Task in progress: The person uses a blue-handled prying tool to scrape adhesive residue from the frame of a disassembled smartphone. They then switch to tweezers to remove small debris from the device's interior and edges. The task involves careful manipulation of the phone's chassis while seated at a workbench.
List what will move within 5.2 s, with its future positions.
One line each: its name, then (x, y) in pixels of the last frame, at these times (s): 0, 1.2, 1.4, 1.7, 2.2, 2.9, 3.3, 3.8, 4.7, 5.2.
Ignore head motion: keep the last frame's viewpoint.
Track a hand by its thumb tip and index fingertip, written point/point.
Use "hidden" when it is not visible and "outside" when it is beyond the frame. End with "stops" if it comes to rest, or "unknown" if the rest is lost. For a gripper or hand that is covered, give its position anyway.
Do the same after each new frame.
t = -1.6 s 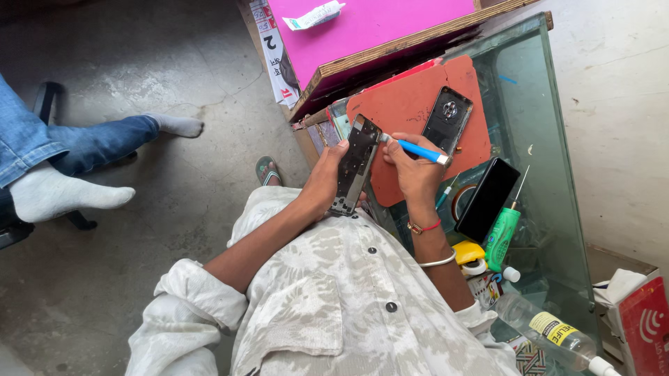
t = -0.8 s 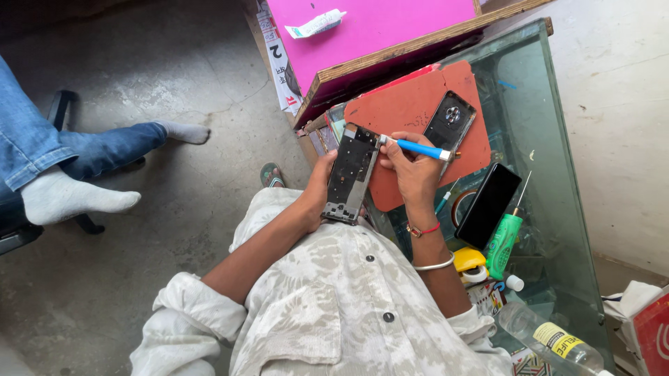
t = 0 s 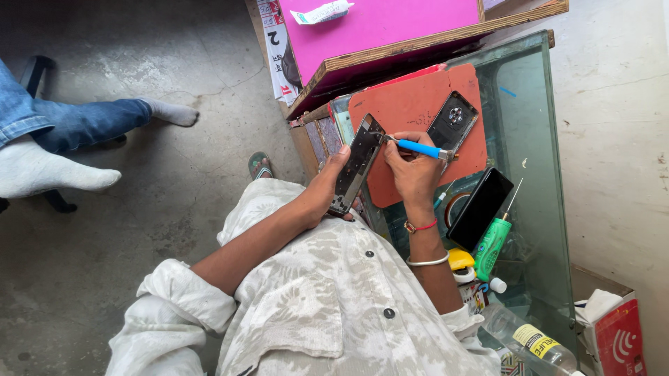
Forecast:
disassembled smartphone chassis: (358, 165) (358, 161) (359, 161) (360, 160) (366, 155) (362, 151) stops
blue-handled prying tool: (419, 148) (416, 152) (425, 153) (426, 140) (424, 143) (421, 136) (419, 136) (415, 135) (418, 133) (417, 142)
left hand: (344, 148)/(356, 162) (343, 143)/(357, 161) (343, 142)/(358, 160) (339, 143)/(355, 155) (346, 138)/(348, 149) (348, 128)/(360, 147) (346, 127)/(358, 144) stops
right hand: (389, 141)/(396, 137) (387, 148)/(393, 142) (391, 147)/(397, 140) (399, 134)/(402, 127) (398, 129)/(403, 124) (395, 124)/(400, 122) (394, 124)/(400, 122) (393, 124)/(397, 123) (393, 125)/(400, 123) (390, 134)/(396, 131)

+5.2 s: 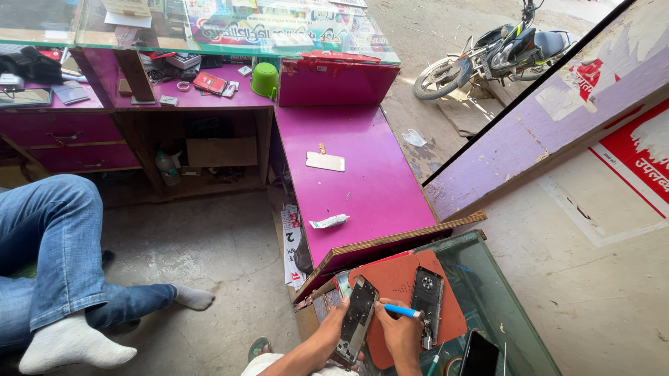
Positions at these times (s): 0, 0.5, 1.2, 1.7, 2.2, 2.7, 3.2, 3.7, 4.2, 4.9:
blue-handled prying tool: (400, 310) (401, 317) (398, 328) (402, 303) (396, 326) (397, 303) (392, 329) (404, 304) (403, 296) (394, 301)
right hand: (378, 304)/(384, 303) (377, 311)/(383, 308) (375, 322)/(379, 318) (381, 297)/(386, 294) (373, 322)/(379, 318) (378, 295)/(383, 294) (370, 325)/(372, 321) (384, 295)/(388, 293) (378, 291)/(381, 289) (372, 304)/(374, 304)

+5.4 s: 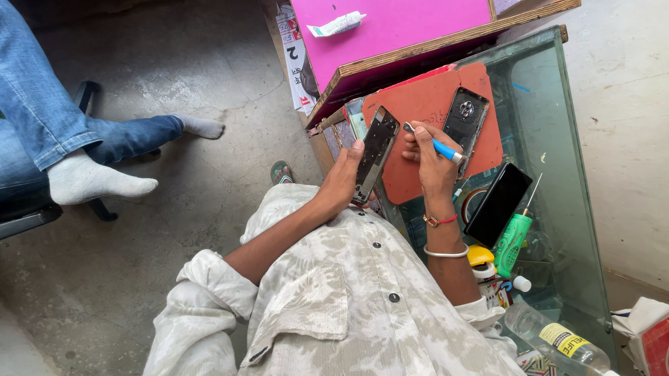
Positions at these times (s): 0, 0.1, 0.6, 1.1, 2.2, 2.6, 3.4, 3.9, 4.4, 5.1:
disassembled smartphone chassis: (374, 155) (374, 155) (374, 154) (373, 153) (379, 149) (382, 147) stops
blue-handled prying tool: (437, 145) (433, 146) (433, 151) (420, 173) (446, 140) (431, 128) (413, 123) (416, 122) (421, 135) (416, 155)
left hand: (356, 142)/(364, 161) (356, 142)/(364, 161) (355, 138)/(362, 159) (353, 138)/(359, 160) (378, 162)/(362, 158) stops
right hand: (420, 128)/(415, 123) (415, 132)/(417, 126) (412, 137)/(416, 129) (398, 162)/(400, 156) (416, 134)/(421, 127) (410, 126)/(414, 120) (399, 128)/(405, 120) (401, 127)/(405, 120) (399, 139)/(408, 131) (394, 159)/(403, 152)

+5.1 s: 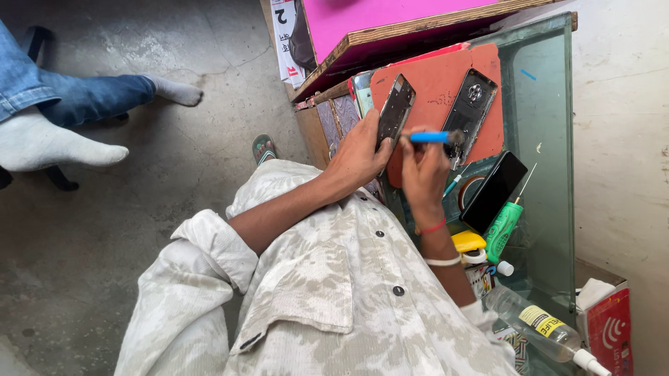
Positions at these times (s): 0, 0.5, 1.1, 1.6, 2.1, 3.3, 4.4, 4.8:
disassembled smartphone chassis: (392, 119) (393, 122) (393, 122) (393, 120) (393, 122) (392, 121) (398, 105) (399, 103)
blue-handled prying tool: (430, 137) (438, 136) (445, 134) (435, 144) (430, 155) (436, 143) (441, 150) (437, 159)
left hand: (388, 140)/(376, 127) (389, 138)/(376, 123) (390, 142)/(377, 128) (391, 142)/(377, 125) (390, 139)/(377, 125) (389, 138)/(376, 126) (398, 121)/(379, 110) (398, 119)/(379, 109)
right hand: (404, 138)/(415, 132) (410, 136)/(423, 126) (412, 129)/(426, 126) (408, 136)/(421, 133) (405, 144)/(417, 140) (406, 134)/(420, 130) (414, 145)/(424, 137) (409, 152)/(414, 147)

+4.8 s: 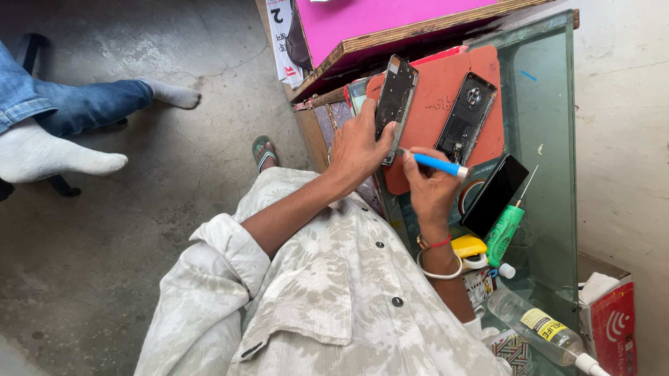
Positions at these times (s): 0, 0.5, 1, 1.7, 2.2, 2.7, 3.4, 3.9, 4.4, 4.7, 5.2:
blue-handled prying tool: (435, 163) (433, 174) (427, 177) (433, 153) (437, 136) (448, 109) (448, 111) (454, 85) (446, 115) (450, 107) (451, 89)
right hand: (406, 157)/(412, 152) (404, 164)/(411, 158) (400, 172)/(407, 164) (408, 147)/(415, 141) (410, 131)/(418, 125) (418, 103)/(423, 96) (421, 102)/(427, 96) (425, 82)/(431, 76) (418, 106)/(422, 98) (420, 100)/(424, 96) (422, 85)/(425, 83)

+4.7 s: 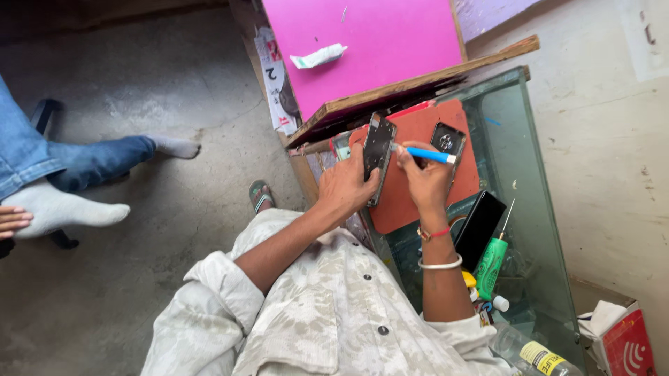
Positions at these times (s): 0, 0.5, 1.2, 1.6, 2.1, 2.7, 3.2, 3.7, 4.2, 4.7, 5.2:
blue-handled prying tool: (426, 155) (426, 139) (429, 200) (416, 194) (422, 173) (425, 170) (431, 134) (427, 155) (417, 202) (427, 147) (425, 154)
right hand: (400, 149)/(403, 146) (400, 136)/(403, 134) (400, 199)/(403, 191) (391, 189)/(395, 181) (394, 166)/(398, 160) (399, 162)/(400, 158) (405, 130)/(406, 127) (399, 152)/(400, 149) (390, 198)/(392, 190) (400, 145)/(404, 138) (398, 154)/(402, 148)

